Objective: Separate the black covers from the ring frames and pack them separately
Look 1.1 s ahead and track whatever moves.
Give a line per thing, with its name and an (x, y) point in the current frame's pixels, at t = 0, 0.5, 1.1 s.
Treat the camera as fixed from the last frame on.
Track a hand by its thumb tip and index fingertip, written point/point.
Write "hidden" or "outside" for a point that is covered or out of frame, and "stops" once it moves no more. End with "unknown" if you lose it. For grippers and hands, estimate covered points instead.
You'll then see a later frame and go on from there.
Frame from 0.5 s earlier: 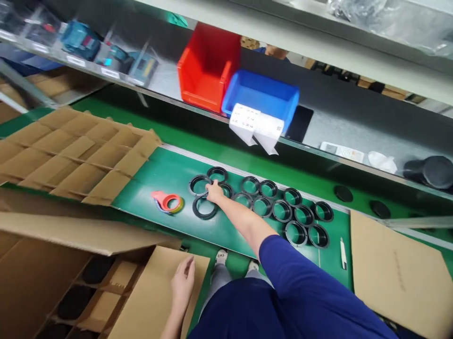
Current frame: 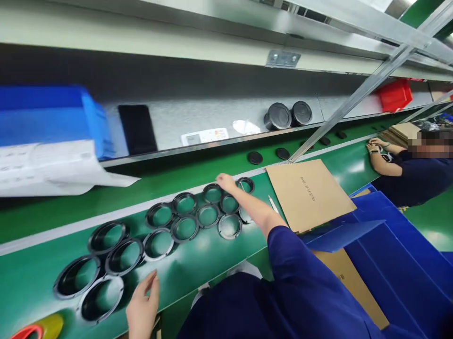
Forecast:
round black cover: (255, 157) (256, 153) (192, 241)
left hand: (159, 279)/(158, 274) (211, 258)/(207, 259) (161, 243)/(178, 221)
right hand: (214, 180)/(215, 180) (253, 155)/(251, 158) (202, 260)/(203, 266)

